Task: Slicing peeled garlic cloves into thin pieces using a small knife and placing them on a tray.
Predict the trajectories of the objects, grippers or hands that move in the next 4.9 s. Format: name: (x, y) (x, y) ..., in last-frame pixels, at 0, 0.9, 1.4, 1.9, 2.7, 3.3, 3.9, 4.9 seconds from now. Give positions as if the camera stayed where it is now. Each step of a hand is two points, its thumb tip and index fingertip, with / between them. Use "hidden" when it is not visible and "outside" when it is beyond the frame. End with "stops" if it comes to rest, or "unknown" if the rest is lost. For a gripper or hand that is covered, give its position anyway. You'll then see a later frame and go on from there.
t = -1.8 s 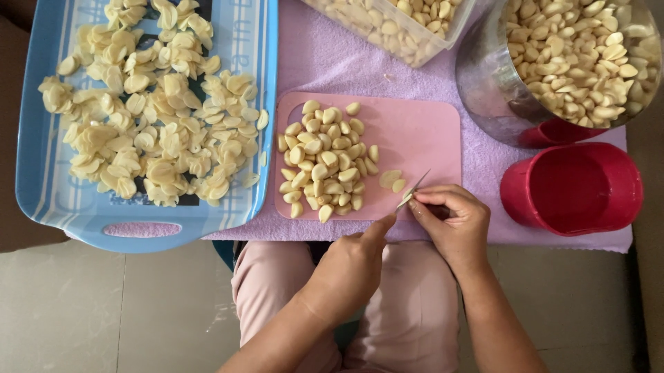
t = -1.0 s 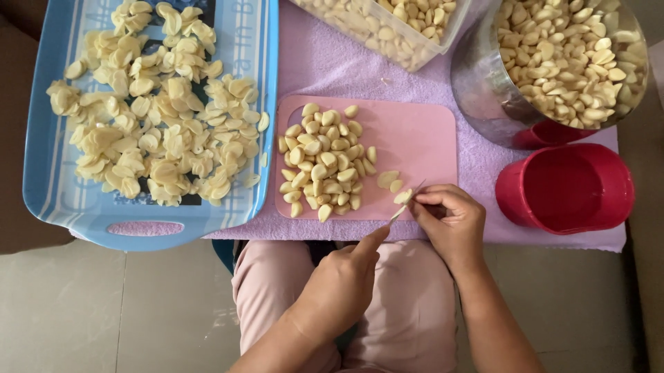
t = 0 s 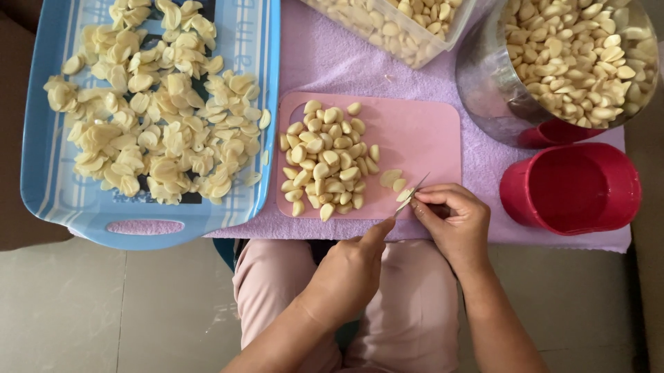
small knife with dark handle: (397, 210) (393, 213) (393, 222) (392, 222) (398, 210) (395, 219) (388, 226) (392, 220)
left hand: (378, 251)/(388, 221) (371, 249)/(382, 222) (374, 262)/(384, 231) (375, 260)/(385, 230) (377, 251)/(387, 221) (378, 256)/(388, 225) (369, 265)/(380, 234) (373, 259)/(384, 229)

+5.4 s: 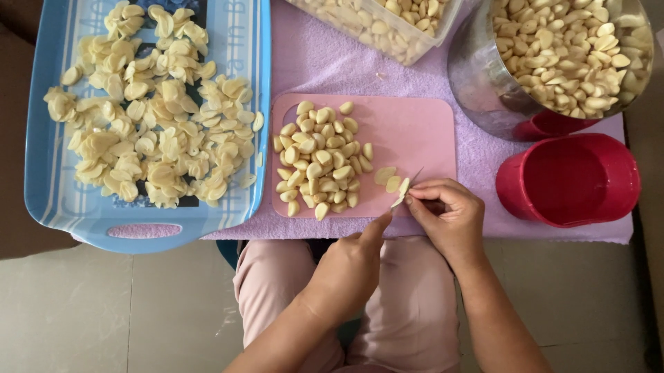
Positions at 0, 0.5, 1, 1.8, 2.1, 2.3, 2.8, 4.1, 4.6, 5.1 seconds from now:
small knife with dark handle: (393, 208) (387, 215) (390, 217) (390, 216) (393, 211) (397, 205) (397, 203) (380, 212) stops
garlic clove cut into thin slices: (405, 190) (404, 192) (405, 194) (404, 194) (405, 194) (406, 192) (406, 190) (395, 198) stops
left hand: (372, 249)/(383, 216) (369, 249)/(379, 223) (372, 254)/(382, 224) (374, 254)/(383, 226) (374, 248)/(384, 220) (378, 244)/(388, 216) (380, 242)/(388, 216) (360, 246)/(370, 223) (366, 239)/(368, 223) (366, 236)/(368, 221)
right hand: (409, 196)/(411, 195) (408, 198)/(412, 197) (411, 197)/(413, 197) (407, 197)/(413, 196) (410, 197)/(413, 197) (411, 197)/(413, 196) (407, 198)/(412, 192) (388, 111)/(381, 104) (389, 191)/(386, 175) (392, 221)/(387, 194)

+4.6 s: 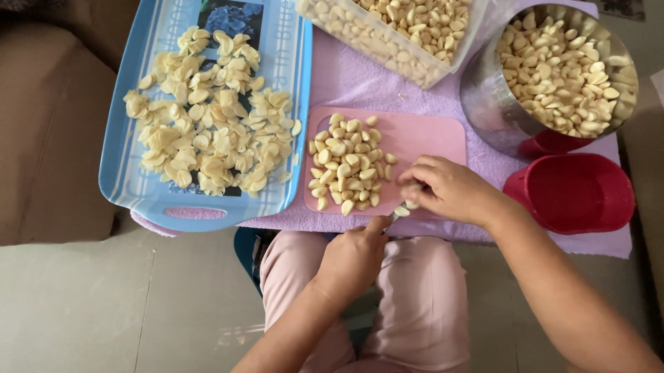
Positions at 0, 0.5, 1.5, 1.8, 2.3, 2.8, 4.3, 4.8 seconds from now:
small knife with dark handle: (392, 220) (391, 217) (224, 176) (189, 160) (211, 166) (221, 193) hidden (162, 88)
garlic clove cut into thin slices: (408, 206) (409, 205) (229, 140) (205, 141) hidden hidden hidden hidden
left hand: (381, 242)/(383, 227) (381, 240)/(383, 226) (222, 192)/(217, 187) (190, 171)/(188, 160) (217, 176)/(206, 169) (209, 216)/(208, 204) (234, 117)/(226, 94) (170, 106)/(173, 103)
right hand: (405, 197)/(402, 183) (406, 224)/(402, 201) (237, 143)/(231, 124) (242, 120)/(226, 100) (211, 158)/(209, 155) (272, 122)/(250, 104) (371, 193)/(366, 187) (371, 192)/(365, 188)

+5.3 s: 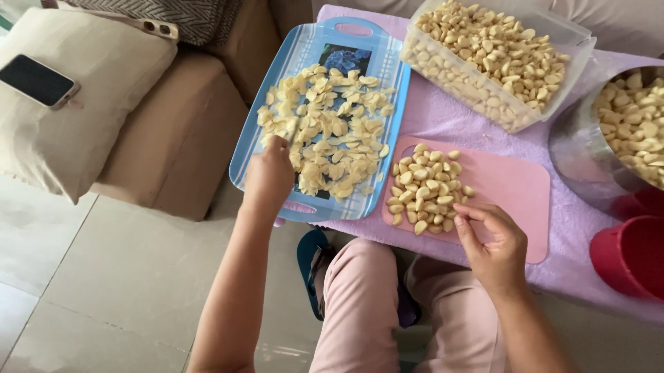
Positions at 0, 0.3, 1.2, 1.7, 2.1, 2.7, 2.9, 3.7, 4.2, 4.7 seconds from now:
small knife with dark handle: (289, 138) (294, 144) (304, 142) (288, 146) (286, 154) (283, 157) (284, 157) (315, 154) (311, 159) (304, 160)
left hand: (292, 153)/(291, 150) (284, 170)/(283, 163) (297, 166)/(300, 156) (286, 166)/(285, 158) (280, 183)/(290, 151) (280, 185)/(281, 155) (279, 183)/(282, 154) (310, 172)/(315, 142) (315, 170)/(315, 172) (300, 192)/(301, 167)
right hand: (456, 215)/(455, 207) (456, 219)/(454, 210) (448, 220)/(445, 214) (411, 196)/(407, 190) (331, 115)/(326, 112) (326, 110)/(323, 107) (332, 115)/(321, 109) (348, 151)/(352, 143) (352, 153)/(355, 146) (363, 158)/(357, 144)

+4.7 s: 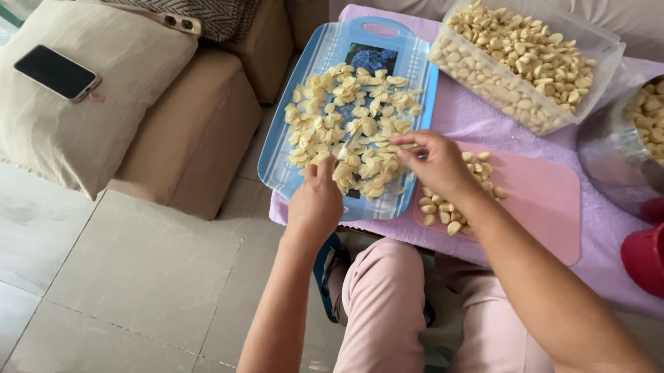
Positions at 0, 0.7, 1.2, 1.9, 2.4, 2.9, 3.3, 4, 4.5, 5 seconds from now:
small knife with dark handle: (337, 157) (359, 132) (341, 125) (343, 128) (339, 130) (337, 121) (340, 133) (484, 224) (483, 235) (482, 235)
peeled garlic clove: hidden hidden hidden hidden hidden (499, 205) (499, 205) (600, 254) (522, 209) (515, 212)
left hand: (333, 190)/(333, 164) (334, 165)/(356, 131) (337, 144)/(337, 124) (340, 142)/(348, 124) (343, 141)/(331, 144) (330, 145)/(335, 120) (340, 153)/(335, 134) (486, 249)/(481, 221) (476, 258)/(478, 231) (467, 267)/(475, 235)
right hand: (400, 155)/(394, 141) (643, 189)/(648, 165) outside outside/(660, 236) outside unknown

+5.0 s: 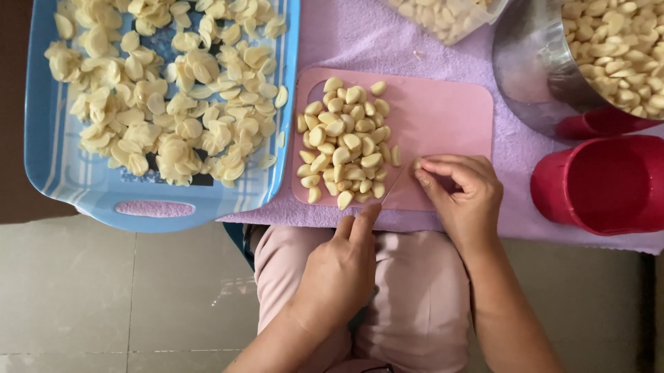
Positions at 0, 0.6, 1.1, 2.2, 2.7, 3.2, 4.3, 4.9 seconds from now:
left hand: (365, 247)/(372, 206) (363, 256)/(376, 213) (359, 266)/(376, 217) (364, 268)/(380, 209) (367, 249)/(385, 202) (360, 271)/(379, 212) (360, 263)/(382, 205) (365, 257)/(376, 209)

